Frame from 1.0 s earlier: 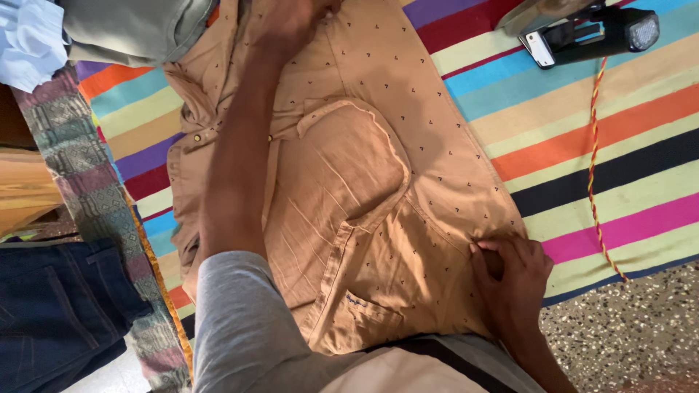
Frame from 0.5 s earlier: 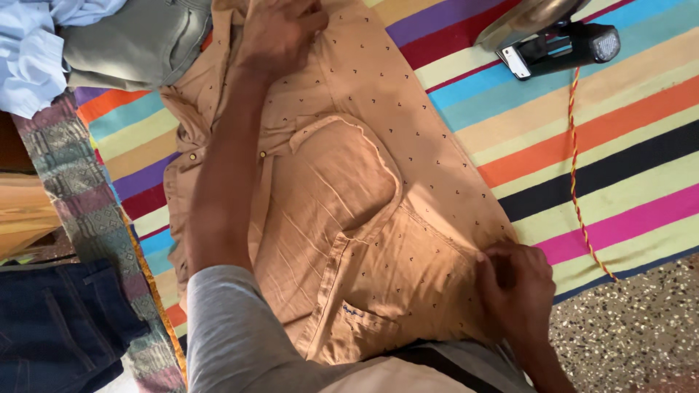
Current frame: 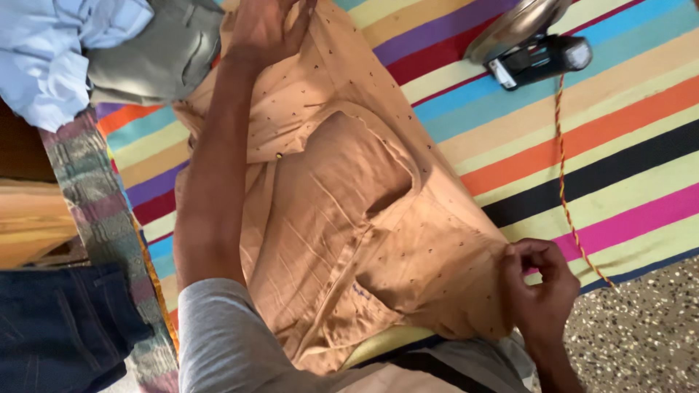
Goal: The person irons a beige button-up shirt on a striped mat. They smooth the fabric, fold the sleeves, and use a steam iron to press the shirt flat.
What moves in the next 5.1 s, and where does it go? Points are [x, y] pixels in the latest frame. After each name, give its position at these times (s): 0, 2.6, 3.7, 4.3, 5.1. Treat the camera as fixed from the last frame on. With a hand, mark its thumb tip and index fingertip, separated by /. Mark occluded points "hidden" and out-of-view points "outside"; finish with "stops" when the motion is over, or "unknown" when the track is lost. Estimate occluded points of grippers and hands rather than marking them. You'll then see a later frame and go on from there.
beige patterned button-up shirt: [344, 191] outside [271, 220] [274, 208] [252, 206]
left hand: [305, 9]/[305, 0] outside [123, 128]/[106, 124] [148, 85]/[152, 92] [180, 152]/[160, 123]

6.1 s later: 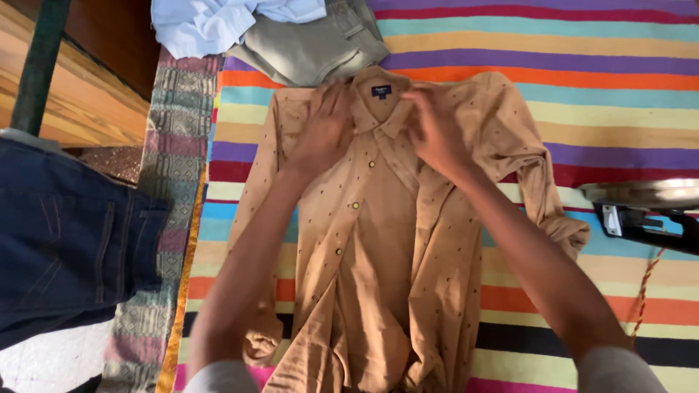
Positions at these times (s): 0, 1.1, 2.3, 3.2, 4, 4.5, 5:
beige patterned button-up shirt: [377, 240] [391, 274] [403, 271] [393, 273] [409, 287] [393, 276] [396, 275]
left hand: [352, 135]/[352, 96] [473, 382]/[477, 373] [468, 295]/[470, 295] [461, 303]/[457, 302] [499, 368]/[518, 346] [501, 350]/[491, 328] [473, 332]/[485, 327]
right hand: [407, 131]/[409, 101] [557, 257]/[583, 236] [510, 323]/[537, 299] [540, 321]/[550, 344] [540, 336]/[549, 345] [565, 319]/[591, 344] [514, 340]/[531, 338]

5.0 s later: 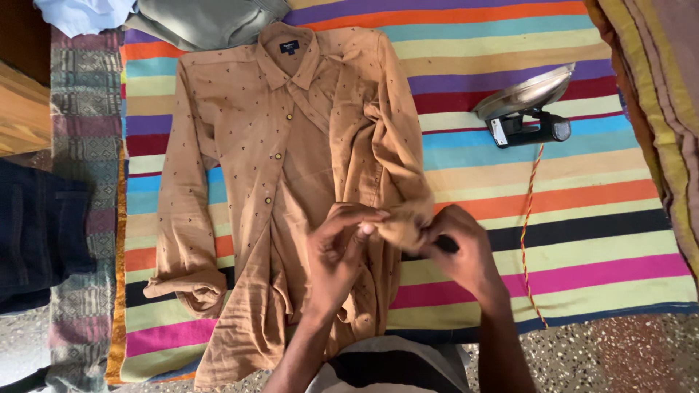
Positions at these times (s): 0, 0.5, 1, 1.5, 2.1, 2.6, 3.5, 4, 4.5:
beige patterned button-up shirt: [304, 194] [307, 194] [305, 193] [316, 192] [313, 197] [316, 202] [316, 203] [313, 202] [319, 197]
left hand: [374, 226]/[380, 217] [408, 249]/[418, 226] [428, 239]/[432, 226] [408, 225]/[423, 210] [415, 209]/[420, 195] [463, 216]/[455, 196] [418, 215]/[430, 190] [400, 210]/[419, 184] [421, 213]/[426, 182]
right hand: [424, 237]/[436, 230] [419, 258]/[425, 231] [441, 247]/[449, 214] [469, 232]/[477, 229] [465, 221]/[469, 210] [482, 201]/[483, 195] [473, 214]/[493, 216] [440, 236]/[466, 183] [468, 222]/[466, 214]

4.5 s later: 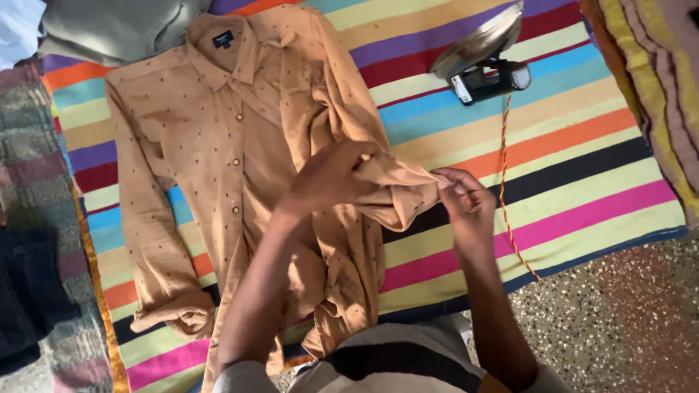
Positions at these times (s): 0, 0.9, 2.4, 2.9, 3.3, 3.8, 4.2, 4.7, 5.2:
beige patterned button-up shirt: [271, 194] [259, 200] [210, 201] [236, 191] [248, 190] [243, 206] [240, 184] [290, 169] [278, 155]
left hand: [380, 188]/[381, 153] [382, 219]/[378, 212] outside [243, 327]/[192, 356] outside outside/[300, 370] [242, 242]/[236, 227] [209, 52]/[159, 28] [163, 15]/outside
right hand: [435, 184]/[433, 175] [504, 184]/[508, 185] [482, 182]/[476, 175] [396, 285]/[390, 250] [491, 247]/[486, 236] [403, 348]/[378, 324] [362, 219]/[351, 210] [234, 39]/outside outside

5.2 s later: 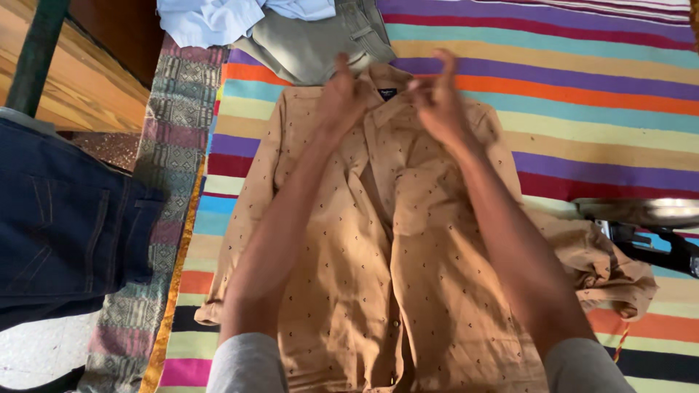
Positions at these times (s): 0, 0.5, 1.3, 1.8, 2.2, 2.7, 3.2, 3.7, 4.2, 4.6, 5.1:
beige patterned button-up shirt: [393, 240] [384, 248] [373, 247] [391, 322] [378, 314] [387, 352] [375, 337] [381, 330] [357, 349] [305, 371] [288, 383]
left hand: [361, 85]/[344, 59] [306, 109]/[300, 101] [356, 364]/[363, 339] outside outside outside outside outside [218, 369]/[224, 345] outside outside
right hand: [417, 89]/[433, 60] [446, 125]/[465, 125] [473, 320]/[480, 301] outside outside outside outside outside outside outside outside

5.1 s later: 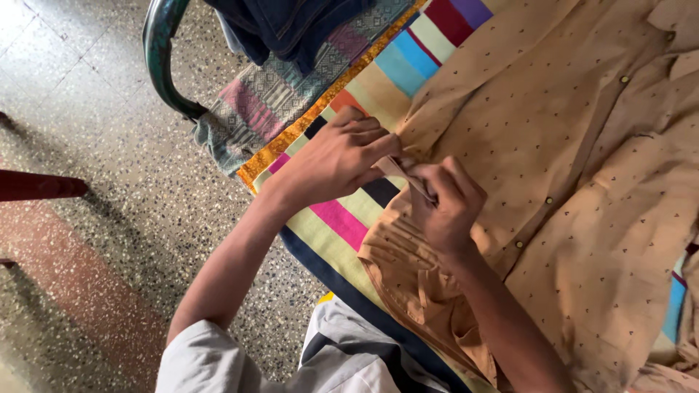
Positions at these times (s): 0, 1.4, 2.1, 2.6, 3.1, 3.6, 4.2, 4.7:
beige patterned button-up shirt: [557, 186] [570, 182] [594, 230] [596, 248] [632, 269] [594, 235] [597, 223] [576, 206]
left hand: [387, 180]/[395, 152] [345, 172]/[326, 147] [342, 225]/[342, 220] [396, 233]/[396, 222] [466, 174]/[470, 155] [454, 262]/[450, 215] [380, 263]/[387, 251] [329, 234]/[339, 227]
right hand: [411, 174]/[419, 173] [383, 236]/[390, 229] [501, 212]/[517, 199] [568, 337]/[582, 334] [563, 263]/[562, 259] [565, 277]/[557, 259] outside/[589, 384] outside

